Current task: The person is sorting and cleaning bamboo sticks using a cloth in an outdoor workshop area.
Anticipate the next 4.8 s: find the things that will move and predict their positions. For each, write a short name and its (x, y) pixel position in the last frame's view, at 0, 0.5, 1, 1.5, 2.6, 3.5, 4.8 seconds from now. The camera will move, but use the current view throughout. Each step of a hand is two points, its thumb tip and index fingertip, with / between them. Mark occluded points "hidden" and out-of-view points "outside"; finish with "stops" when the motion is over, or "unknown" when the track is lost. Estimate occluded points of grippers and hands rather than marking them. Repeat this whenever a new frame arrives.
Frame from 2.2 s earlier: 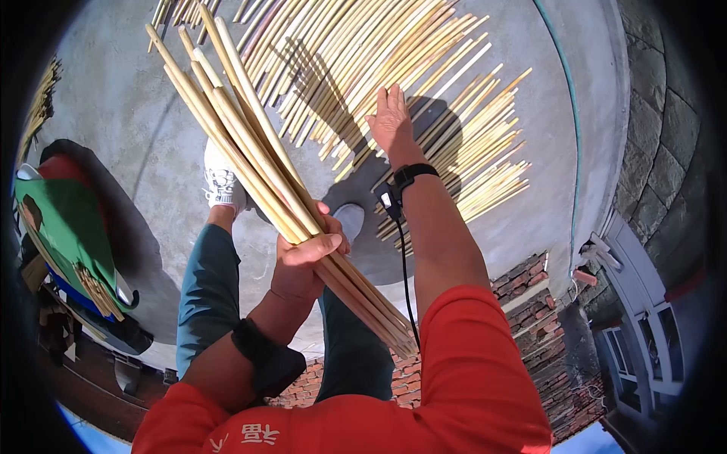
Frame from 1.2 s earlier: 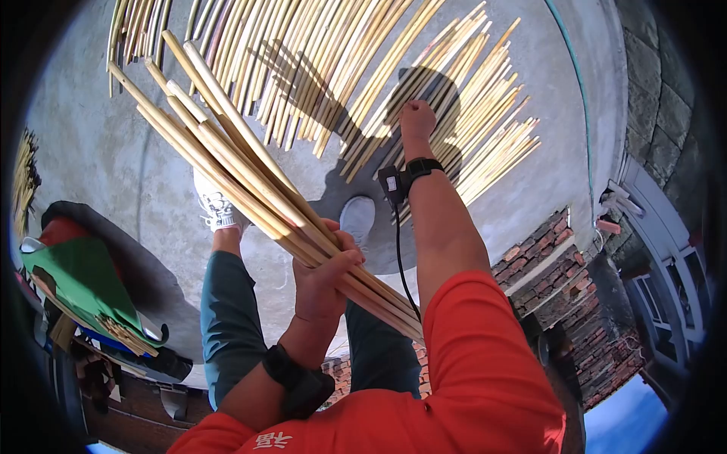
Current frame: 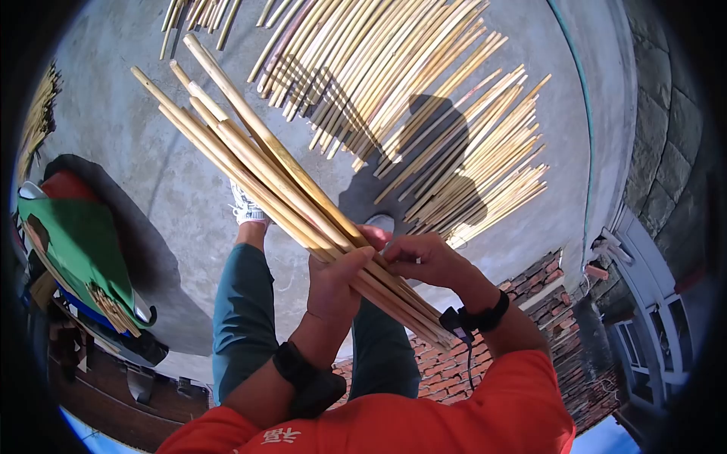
large bundle of bamboo sticks: (298, 210) (300, 209) (300, 204) (293, 201) (276, 198) (301, 183) (286, 217)
single bamboo stick: hidden hidden hidden (404, 56) (437, 78) (403, 113) hidden
left hand: (368, 251)/(357, 223) (368, 251)/(354, 226) (371, 248)/(357, 225) (369, 244)/(355, 220) (349, 237)/(337, 215) (353, 243)/(350, 219) (332, 236)/(340, 233)
right hand: (392, 268)/(389, 260) (386, 126)/(398, 97) (366, 100)/(379, 71) (353, 91)/(358, 60) (430, 84)/(431, 85) (378, 275)/(378, 276) (383, 92)/(369, 65)

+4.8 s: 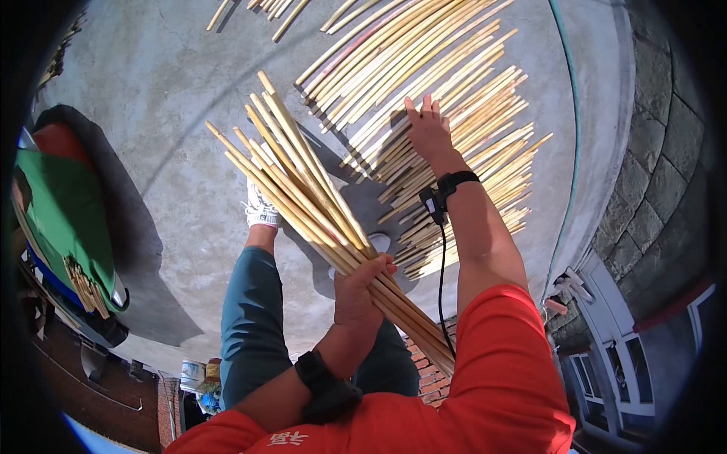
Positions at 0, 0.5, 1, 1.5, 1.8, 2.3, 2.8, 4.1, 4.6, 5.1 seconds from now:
large bundle of bamboo sticks: (332, 233) (333, 218) (333, 214) (325, 209) (325, 206) (324, 202) (328, 202) (297, 171) (275, 163) (283, 155)
single bamboo stick: hidden hidden (420, 77) (422, 75) (419, 71) (447, 90) (358, 165) hidden hidden hidden
right hand: (415, 126)/(409, 98) (383, 84)/(387, 52) (402, 91)/(407, 77) (420, 73)/(416, 77) (414, 69)/(419, 77) (446, 94)/(441, 95) (415, 256)/(408, 252) outside outside (314, 0)/outside

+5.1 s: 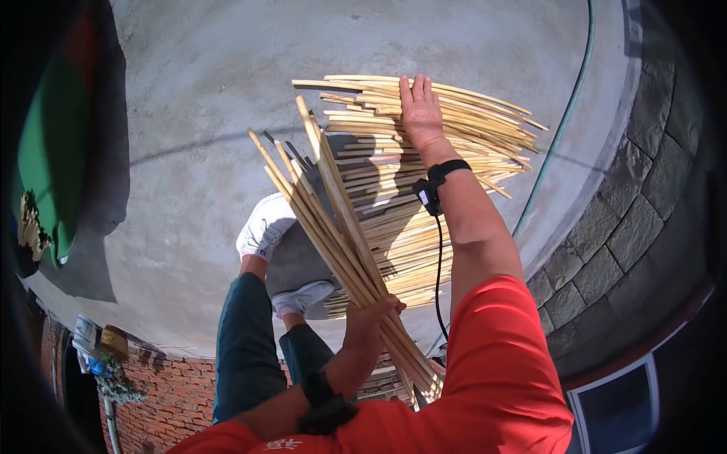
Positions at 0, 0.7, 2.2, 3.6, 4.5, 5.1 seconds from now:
large bundle of bamboo sticks: (346, 252) (341, 260) (349, 275) (348, 271) (350, 277) (352, 280)
loose pile of curved bamboo sticks: (426, 113) (419, 90) (426, 90) stops
left hand: (391, 298)/(393, 295) (384, 304)/(384, 301) (386, 314)/(385, 312) (389, 311)/(386, 308) (388, 319)/(384, 314) (387, 321)/(380, 314)
right hand: (400, 100)/(403, 73) (395, 63)/(432, 54) (409, 148)/(428, 127) (392, 160)/(406, 135) (411, 139)/(429, 119) (413, 172)/(438, 160)

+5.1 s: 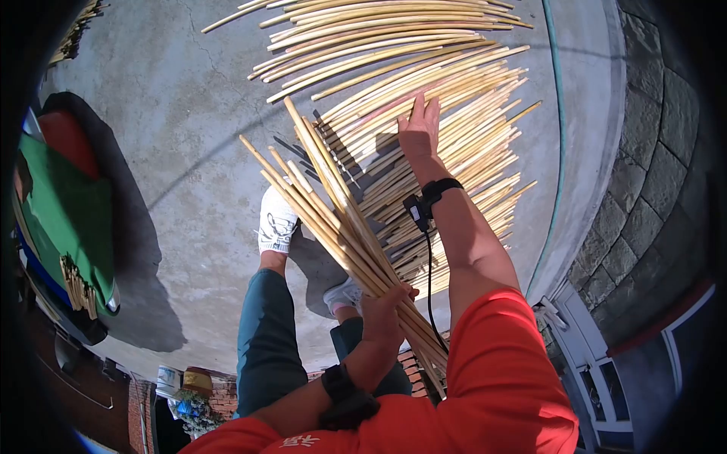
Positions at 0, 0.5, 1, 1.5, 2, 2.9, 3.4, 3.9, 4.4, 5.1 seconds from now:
large bundle of bamboo sticks: (350, 244) (350, 247) (343, 245) (323, 245) (325, 246) (343, 246) stops
small bunch of bamboo sticks: hidden hidden (381, 70) (358, 66) (361, 64) (409, 93) (446, 123) (435, 115) (430, 116) (440, 123)
left hand: (403, 285)/(397, 278) (404, 286)/(399, 284) (397, 288)/(392, 284) (381, 283)/(377, 279) (383, 286)/(378, 281) (394, 289)/(391, 285) stops
right hand: (398, 112)/(419, 90) (399, 115)/(412, 94) (378, 66)/(377, 77) (357, 59)/(363, 75) (361, 62)/(360, 68) (403, 75)/(401, 75) (440, 108)/(444, 109) (428, 97)/(432, 99) (418, 99)/(423, 105) (437, 102)/(434, 110)

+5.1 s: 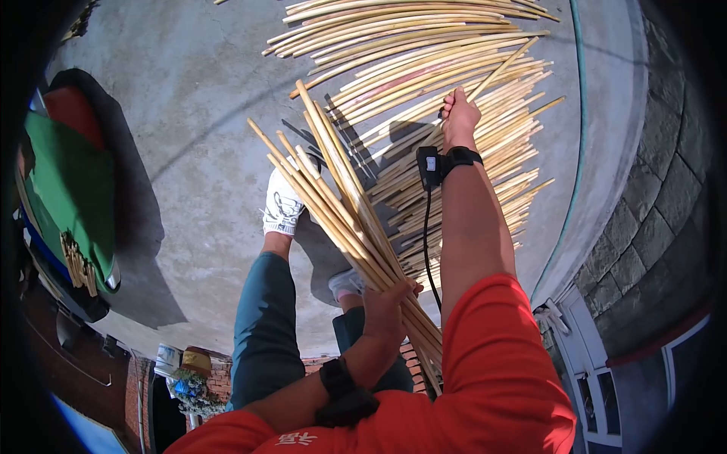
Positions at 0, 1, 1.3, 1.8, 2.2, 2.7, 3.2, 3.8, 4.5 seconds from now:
small bunch of bamboo sticks: (461, 108) (454, 105) (453, 100) (454, 95) (452, 94) (457, 100) (472, 133) (456, 110) (455, 119)
right hand: (459, 87)/(456, 94) (444, 86)/(444, 93) (443, 84)/(440, 93) (444, 81)/(441, 91) (444, 81)/(440, 90) (452, 84)/(448, 94) (471, 114)/(470, 120) (450, 96)/(453, 99) (449, 101)/(457, 101)

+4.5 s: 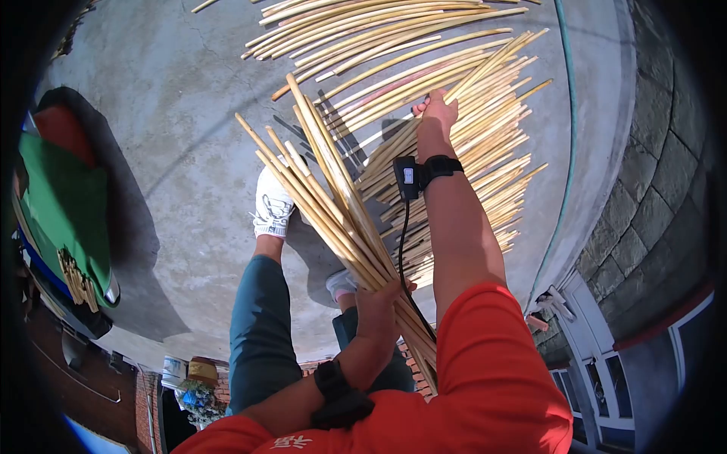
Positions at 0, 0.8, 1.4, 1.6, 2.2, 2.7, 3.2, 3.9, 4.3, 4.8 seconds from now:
large bundle of bamboo sticks: (346, 227) (355, 239) (361, 246) (360, 245) (358, 244) (359, 245) (363, 248) (364, 247) (365, 247) (378, 256)
small bunch of bamboo sticks: (441, 108) (473, 160) (459, 149) (442, 136) (449, 155) (433, 134) (430, 132) (479, 143) (483, 146) (462, 199)
left hand: (403, 278)/(399, 272) (405, 289)/(399, 283) (407, 292)/(398, 287) (405, 293)/(398, 287) (403, 292)/(394, 286) (405, 293)/(397, 288) (405, 293)/(396, 286) (405, 292)/(396, 287) (405, 293)/(396, 288) (412, 301)/(402, 295)
right hand: (433, 90)/(441, 90) (468, 143)/(472, 150) (451, 129)/(454, 135) (434, 121)/(433, 124) (439, 138)/(447, 142) (421, 116)/(425, 123) (415, 115)/(422, 121) (471, 126)/(480, 129) (473, 136)/(473, 138) (453, 192)/(456, 191)

